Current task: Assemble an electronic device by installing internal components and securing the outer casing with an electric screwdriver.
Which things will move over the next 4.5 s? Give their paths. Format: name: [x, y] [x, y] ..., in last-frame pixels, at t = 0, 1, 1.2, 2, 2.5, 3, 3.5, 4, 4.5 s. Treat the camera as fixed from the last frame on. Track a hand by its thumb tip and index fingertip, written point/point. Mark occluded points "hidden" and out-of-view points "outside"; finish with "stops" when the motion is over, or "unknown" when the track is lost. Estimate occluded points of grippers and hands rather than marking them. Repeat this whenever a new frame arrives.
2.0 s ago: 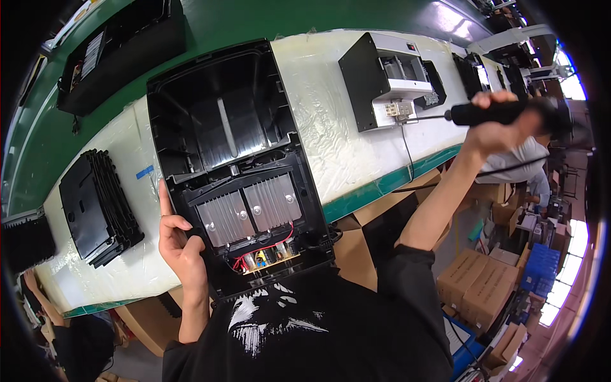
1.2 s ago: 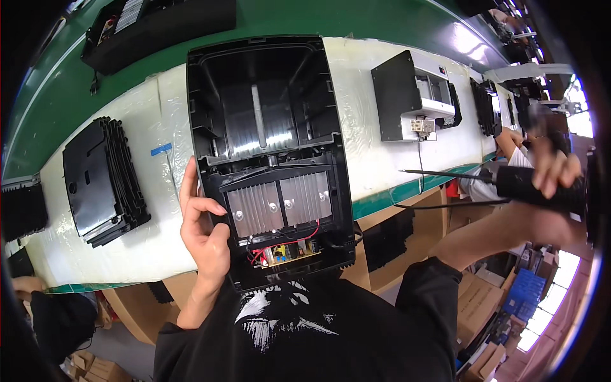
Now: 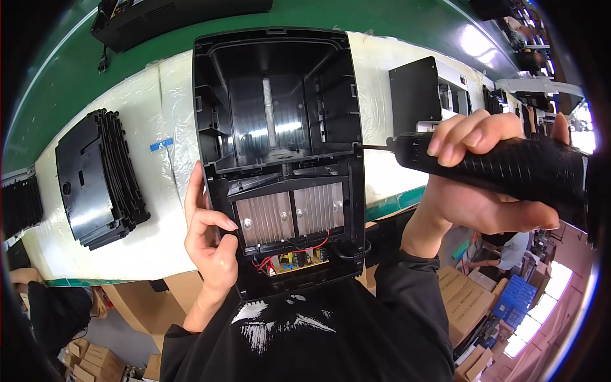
black device housing with heat sinks: [282, 162] hidden hidden [281, 162] [280, 162] [282, 163] [281, 159] [283, 156] [285, 150]
black electric screwdriver: [492, 164] [484, 166] [483, 165] [476, 163] [484, 161] [533, 239] [525, 201] [526, 105] [557, 193]
right hand: [550, 252]/[568, 116] [520, 274]/[474, 132] [524, 277]/[463, 139] [522, 253]/[530, 111] [519, 230]/[508, 77] [539, 299]/[556, 236] [538, 230]/[523, 182] [550, 100]/[529, 90] unknown

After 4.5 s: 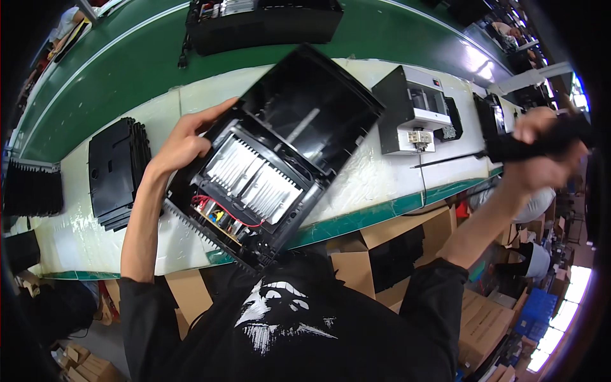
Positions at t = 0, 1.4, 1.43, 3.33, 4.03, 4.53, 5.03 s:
black device housing with heat sinks: [277, 153] [286, 176] [291, 176] [287, 186] [304, 154] [307, 145] [311, 131]
black electric screwdriver: [533, 143] [351, 68] [359, 69] [343, 42] [522, 207] [510, 185] [477, 94]
left hand: [202, 151]/[237, 102] [242, 167]/[285, 127] [242, 166]/[286, 126] [238, 160]/[276, 126] [240, 96]/[287, 93] [315, 65]/[330, 79] [357, 230]/[376, 198]
right hand: [576, 141]/[553, 110] [446, 152]/[306, 55] [454, 154]/[328, 31] [354, 73]/[340, 10] [539, 240]/[530, 182] [527, 211]/[503, 161] [498, 79]/[477, 79]

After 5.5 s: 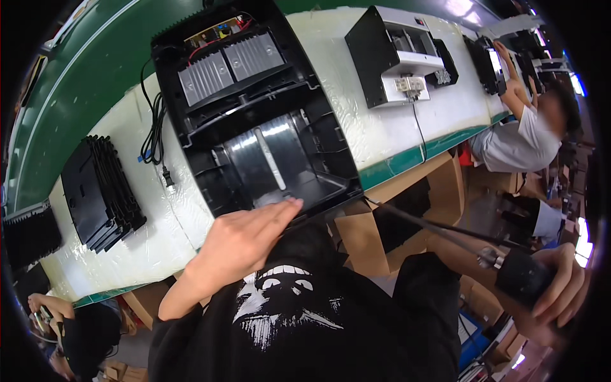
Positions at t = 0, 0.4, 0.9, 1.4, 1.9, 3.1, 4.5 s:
black device housing with heat sinks: [256, 115] [252, 116] [250, 118] [249, 118] [249, 119] [251, 113] [266, 99]
black electric screwdriver: [539, 284] [522, 258] [465, 230] [460, 229] [433, 204] [530, 171] [557, 261]
left hand: [275, 235]/[297, 203] [271, 236]/[283, 209] [272, 237]/[282, 212] unknown
right hand: [556, 325]/[566, 299] [527, 314]/[535, 297] [506, 275]/[461, 238] [456, 230]/[438, 207] [416, 252]/[404, 134] [552, 229]/[537, 152] unknown

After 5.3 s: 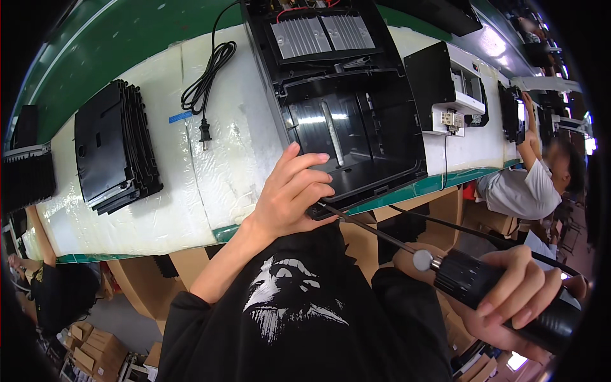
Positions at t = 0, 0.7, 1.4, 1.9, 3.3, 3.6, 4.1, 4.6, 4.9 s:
black device housing with heat sinks: [339, 95] [334, 92] [329, 87] [324, 88] [368, 70] hidden hidden hidden hidden
black electric screwdriver: [501, 296] [448, 272] [389, 291] [439, 322] [460, 145] stops
left hand: [331, 208]/[326, 194] [335, 208]/[328, 194] [352, 213]/[335, 197] [340, 210]/[332, 193] [269, 113]/[254, 74] [242, 32]/[276, 25] outside [257, 78]/[270, 62] [286, 89]/[297, 79]
right hand: [520, 369]/[542, 308] [463, 318]/[425, 276] [438, 334]/[350, 285] [437, 377]/[519, 254] [412, 195]/[398, 151] [269, 191]/[273, 110] [280, 156]/[285, 136] [288, 150]/[292, 136] [293, 115]/[297, 113]

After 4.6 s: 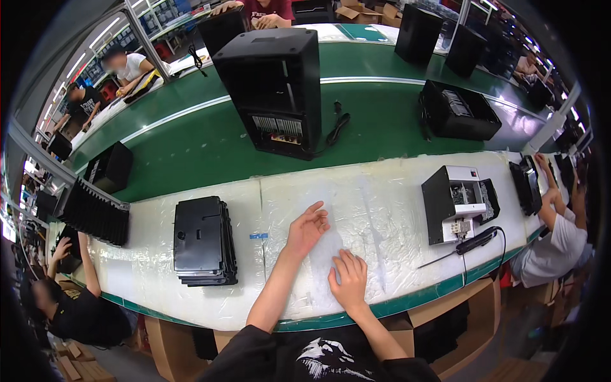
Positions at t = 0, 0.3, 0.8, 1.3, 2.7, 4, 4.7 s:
left hand: [313, 215]/[322, 202] [333, 224]/[341, 216] [333, 224]/[341, 215] unknown
right hand: [334, 269]/[337, 259] [339, 243]/[341, 242] [345, 238]/[346, 234] stops

